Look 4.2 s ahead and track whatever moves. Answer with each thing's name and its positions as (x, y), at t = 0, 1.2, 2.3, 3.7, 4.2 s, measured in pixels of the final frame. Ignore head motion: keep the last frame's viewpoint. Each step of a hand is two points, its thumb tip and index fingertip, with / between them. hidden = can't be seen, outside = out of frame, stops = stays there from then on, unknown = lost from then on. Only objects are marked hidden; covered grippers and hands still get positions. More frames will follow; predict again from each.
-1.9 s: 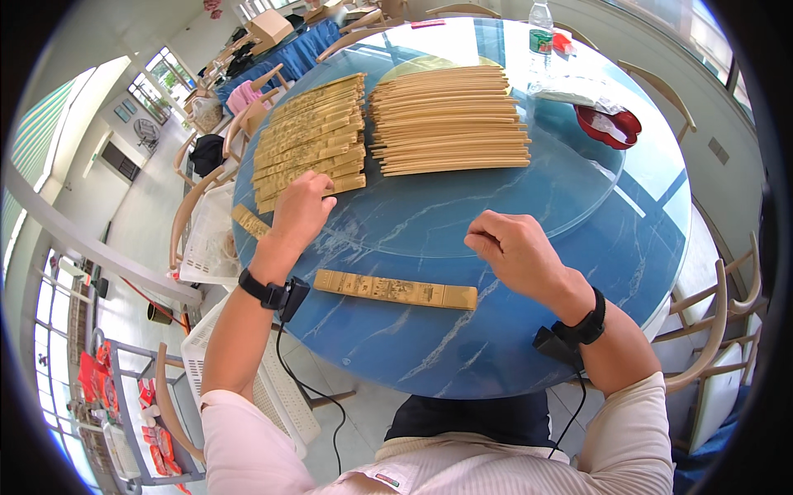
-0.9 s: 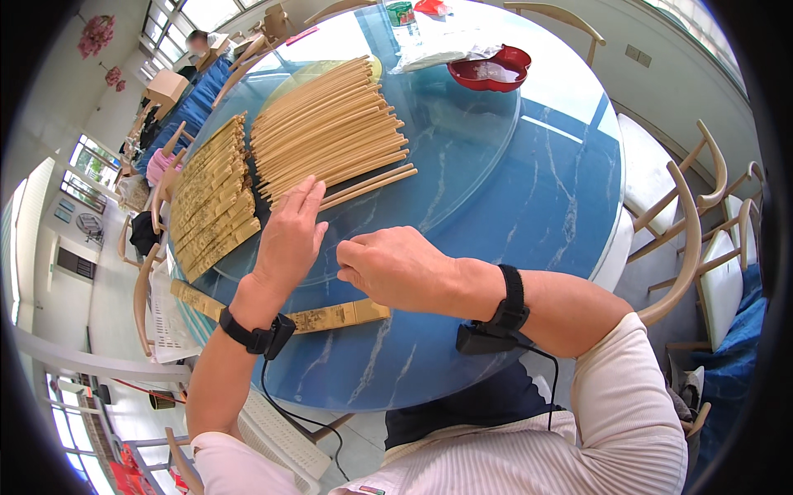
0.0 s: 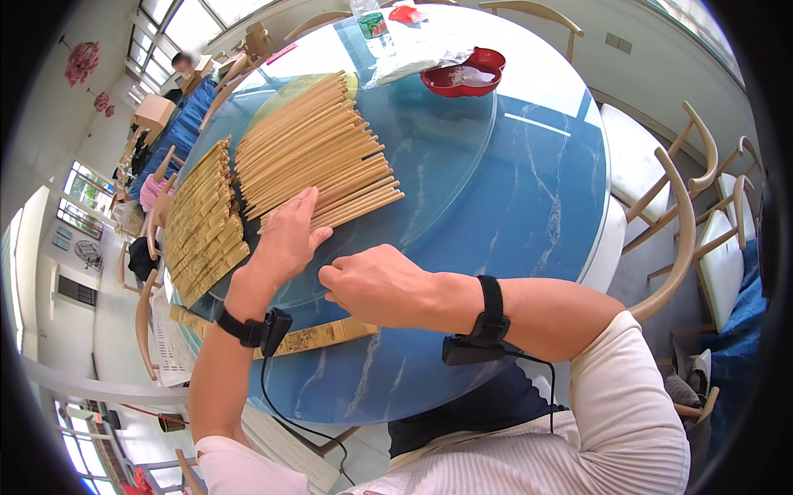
pile of wooden chopsticks: (315, 155) (327, 172) (320, 158) stops
pair of wooden chopsticks: hidden hidden (364, 229) (300, 266) (322, 209)
left hand: (328, 234)/(311, 190) (317, 203)/(299, 175) (318, 266)/(316, 255) (268, 271)/(262, 260) (320, 315)/(311, 302)
right hand: (348, 297)/(348, 287) (360, 286)/(362, 268) (352, 297)/(357, 282) (341, 264)/(354, 269) (329, 219)/(340, 223)

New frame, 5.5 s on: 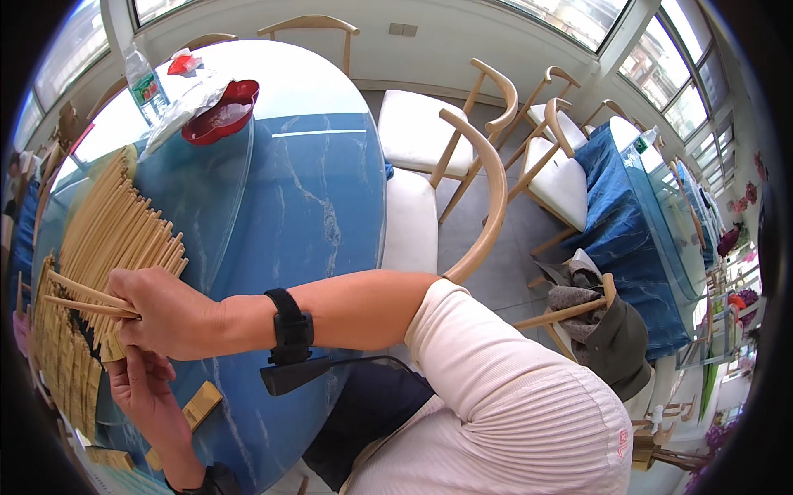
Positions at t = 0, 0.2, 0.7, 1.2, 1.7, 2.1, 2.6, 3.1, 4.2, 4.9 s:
pair of wooden chopsticks: (124, 308) (132, 296) (144, 315) (142, 325) (147, 338) (131, 343) (101, 341) (101, 370) (109, 365) (108, 368)
printed tan paper chopstick sleeve: (111, 346) (107, 338) (90, 365) (97, 381) (98, 363) (71, 349) (87, 319) (99, 351) (85, 364) (111, 350)
left hand: (125, 348)/(133, 335) (112, 348)/(110, 332) (92, 381)/(83, 368) (95, 397)/(80, 377) (110, 378)/(102, 365) (88, 384)/(92, 383) (156, 355)/(146, 346) (97, 370)/(103, 353) (69, 375)/(74, 362) (95, 364)/(104, 354)
right hand: (132, 328)/(129, 310) (122, 317)/(133, 291) (147, 328)/(139, 313) (144, 335)/(134, 321) (153, 346)/(139, 330) (157, 347)/(157, 347) (137, 342)/(148, 339) (148, 361)/(138, 331) (154, 342)/(136, 338) (149, 367)/(154, 359)

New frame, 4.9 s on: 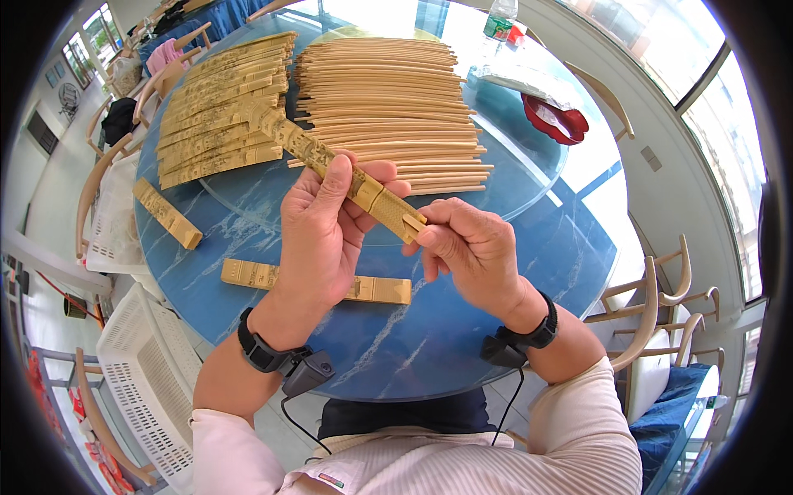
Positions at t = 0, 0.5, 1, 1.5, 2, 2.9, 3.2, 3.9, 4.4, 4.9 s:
pair of wooden chopsticks: (347, 177) (338, 170) (316, 135) (343, 129) (342, 132) hidden hidden hidden hidden hidden
printed tan paper chopstick sleeve: (322, 161) (308, 154) (296, 122) (331, 118) (332, 121) hidden hidden hidden hidden hidden
pair of wooden chopsticks: hidden hidden hidden hidden hidden hidden (385, 194) (394, 191) (401, 155) (435, 211)
left hand: (332, 157)/(356, 163) (346, 163)/(367, 163) (408, 205)/(408, 187) (420, 217)/(416, 193) (362, 153)/(348, 163) (304, 152)/(303, 155) (324, 205)/(321, 197) (316, 220)/(308, 209) (308, 200)/(299, 198) (347, 184)/(341, 183)
right hand: (419, 230)/(410, 224) (420, 214)/(420, 230) (418, 214)/(418, 220) (419, 217)/(420, 219) (419, 220)/(424, 220) (424, 209)/(422, 212) (447, 183)/(446, 189) (472, 157)/(466, 165) (511, 134)/(512, 129) (411, 215)/(425, 210)

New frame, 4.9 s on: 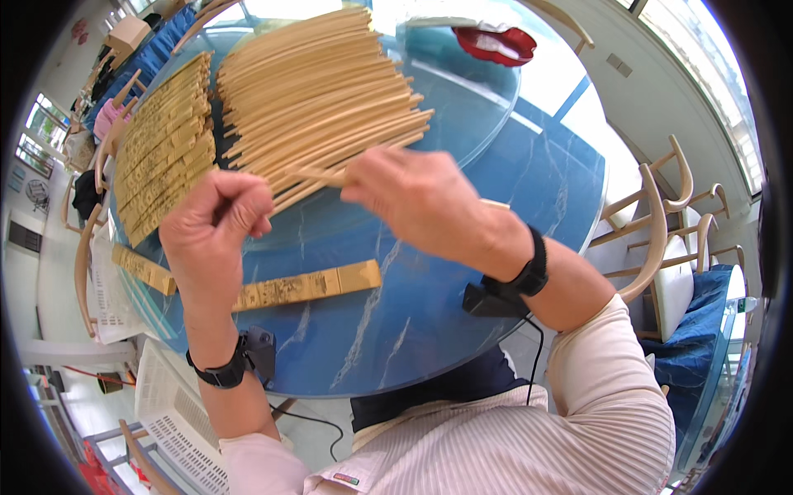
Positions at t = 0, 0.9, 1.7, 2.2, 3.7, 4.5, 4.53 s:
pair of wooden chopsticks: (372, 183) (360, 170) (400, 165) (393, 188) (351, 215) (281, 197) (277, 202)
printed tan paper chopstick sleeve: (295, 288) (297, 271) (283, 184) (195, 194) (224, 173) (206, 173) (194, 176)
left hand: (267, 190)/(261, 191) (327, 289)/(325, 254) (322, 207)/(336, 196) (228, 207)/(223, 168) (275, 208)/(277, 185) (215, 174)/(230, 156) (197, 176)/(210, 157)
right hand: (347, 197)/(360, 186) (352, 181)/(365, 195) (355, 183)/(368, 171) (365, 203)/(373, 182) (347, 214)/(351, 250) (343, 244)/(332, 187) (346, 235)/(334, 195)

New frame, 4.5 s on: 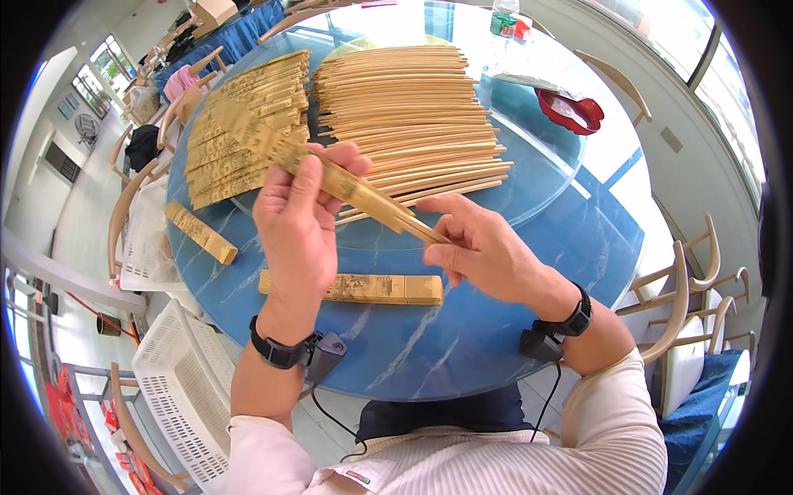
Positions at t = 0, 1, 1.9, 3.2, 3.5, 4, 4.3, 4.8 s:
pair of wooden chopsticks: (378, 207) (353, 191) (339, 218) hidden hidden hidden hidden hidden
printed tan paper chopstick sleeve: (300, 161) (322, 166) (317, 198) (167, 107) hidden hidden hidden hidden
left hand: (312, 161)/(328, 149) (328, 166)/(337, 157) (290, 171)/(333, 204) (252, 102)/(257, 113) (480, 329)/(490, 318) (592, 479)/(615, 474) (590, 468)/(595, 450) (419, 365)/(441, 357)
right hand: (428, 251)/(421, 215) (425, 252)/(430, 265) (420, 289)/(421, 287) (438, 218)/(452, 215) (446, 214)/(461, 212) (442, 210)/(454, 208) (445, 211)/(456, 209) (429, 221)/(445, 218)

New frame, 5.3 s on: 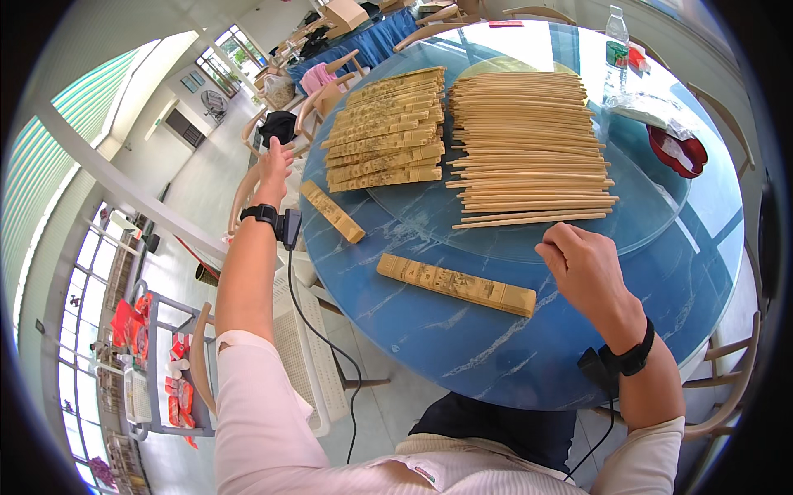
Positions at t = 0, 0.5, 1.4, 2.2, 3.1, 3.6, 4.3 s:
stack of tan paper sleeves: (331, 212) (331, 212) (331, 212) (338, 218) (342, 240) (385, 200) (565, 247)
left hand: (273, 134)/(283, 145) (305, 122)/(309, 139) (296, 174)/(293, 171) (310, 200)/(317, 196) (306, 233)/(302, 224) (305, 199)/(296, 182) (392, 278)/(381, 258)
right hand: (540, 248)/(555, 250) (547, 252)/(560, 251) (541, 253)/(555, 252) (543, 253)/(558, 252) (541, 254)/(554, 255) (533, 257)/(546, 243) (550, 277)/(547, 190)

